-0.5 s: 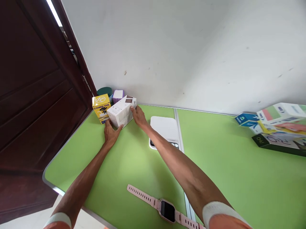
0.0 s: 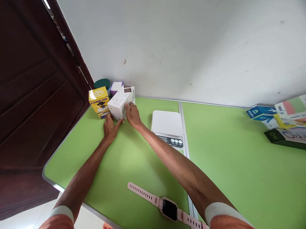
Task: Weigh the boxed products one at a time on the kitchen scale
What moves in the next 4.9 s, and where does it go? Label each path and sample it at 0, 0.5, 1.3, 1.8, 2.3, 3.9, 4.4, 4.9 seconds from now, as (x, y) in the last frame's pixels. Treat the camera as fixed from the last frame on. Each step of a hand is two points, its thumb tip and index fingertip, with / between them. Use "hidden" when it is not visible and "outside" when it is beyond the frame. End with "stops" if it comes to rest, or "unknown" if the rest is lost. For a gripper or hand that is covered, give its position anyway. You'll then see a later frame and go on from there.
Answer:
pink smartwatch: (169, 209) (169, 209) (192, 179) hidden outside hidden hidden outside
left hand: (124, 118)/(114, 115) (140, 142)/(129, 128) (203, 192)/(187, 172) unknown
right hand: (125, 102)/(124, 107) (121, 111)/(125, 114) (219, 138)/(208, 136) unknown

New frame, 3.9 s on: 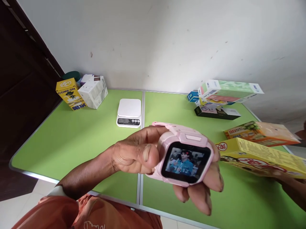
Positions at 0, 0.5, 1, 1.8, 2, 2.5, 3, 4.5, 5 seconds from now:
pink smartwatch: (185, 162) (130, 152) (132, 157) (123, 147) (123, 147) (123, 147) (123, 145) (122, 148) (122, 148)
wide yellow snack box with red logo: hidden (244, 156) (220, 140) (141, 100) (134, 99) (130, 99) stops
left hand: (148, 149)/(207, 162) (87, 147)/(154, 148) (127, 158)/(146, 157) (125, 128)/(124, 124) (123, 109)/(118, 96) (121, 105)/(117, 97) (123, 144)/(122, 141) unknown

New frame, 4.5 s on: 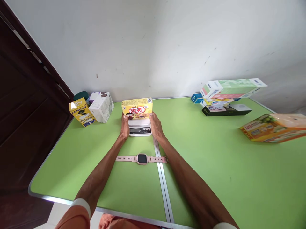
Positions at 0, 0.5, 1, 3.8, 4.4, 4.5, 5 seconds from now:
wide yellow snack box with red logo: (137, 109) (137, 109) (139, 108) (83, 121) stops
orange snack box: (274, 127) (274, 127) (274, 127) (274, 127) (289, 126) (295, 124) (240, 132)
right hand: (151, 113)/(145, 114) (151, 112)/(145, 111) (150, 113)/(146, 111) (164, 133)/(162, 130) outside/(294, 126) outside/(288, 127) (261, 129)/(234, 131)

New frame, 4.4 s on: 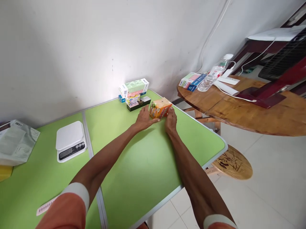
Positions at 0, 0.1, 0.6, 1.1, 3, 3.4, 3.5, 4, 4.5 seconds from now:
orange snack box: (160, 108) (162, 107) (141, 121) (65, 125) (66, 128) stops
left hand: (159, 120)/(151, 106) (161, 118)/(154, 107) (137, 130)/(131, 124) (65, 135)/(63, 124) (48, 138)/(57, 133) (48, 139)/(57, 133) (48, 139)/(55, 133) (67, 138)/(58, 122) (67, 137)/(62, 125)
right hand: (172, 106)/(165, 106) (171, 107)/(163, 108) (147, 116)/(142, 121) (61, 124)/(70, 125) unknown

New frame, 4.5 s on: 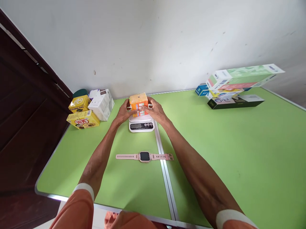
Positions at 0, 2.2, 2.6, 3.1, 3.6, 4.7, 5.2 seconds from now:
orange snack box: (139, 104) (82, 130) (85, 131) stops
long black and white box: (236, 102) (236, 102) (236, 102) (236, 102) (227, 106) (138, 109) (139, 110)
left hand: (141, 112)/(135, 101) (85, 136)/(80, 134) (160, 122)/(149, 105) (225, 113)/(212, 97) (212, 113)/(209, 106) (130, 112)/(123, 105) (121, 110)/(121, 106)
right hand: (138, 108)/(140, 98) (87, 143)/(87, 134) (145, 106)/(143, 105) (266, 94)/(274, 94) (246, 100)/(243, 100) (153, 108)/(153, 101) (157, 109)/(151, 103)

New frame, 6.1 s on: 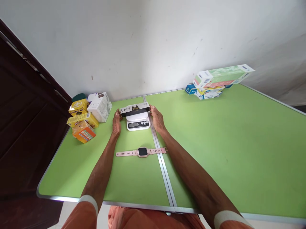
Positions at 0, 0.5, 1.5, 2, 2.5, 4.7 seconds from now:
long black and white box: (135, 109) (135, 110) (111, 105) (82, 100) (81, 100) (79, 99)
long pale green and white box: (223, 76) (223, 76) (223, 76) (223, 76) (223, 76) (172, 91)
left hand: (115, 111)/(119, 108) (122, 112)/(121, 109) (101, 110)/(95, 104) (74, 102)/(69, 99) (70, 99)/(67, 99) (162, 99)/(153, 93)
right hand: (153, 106)/(146, 105) (150, 108)/(146, 106) (126, 101)/(124, 99) unknown

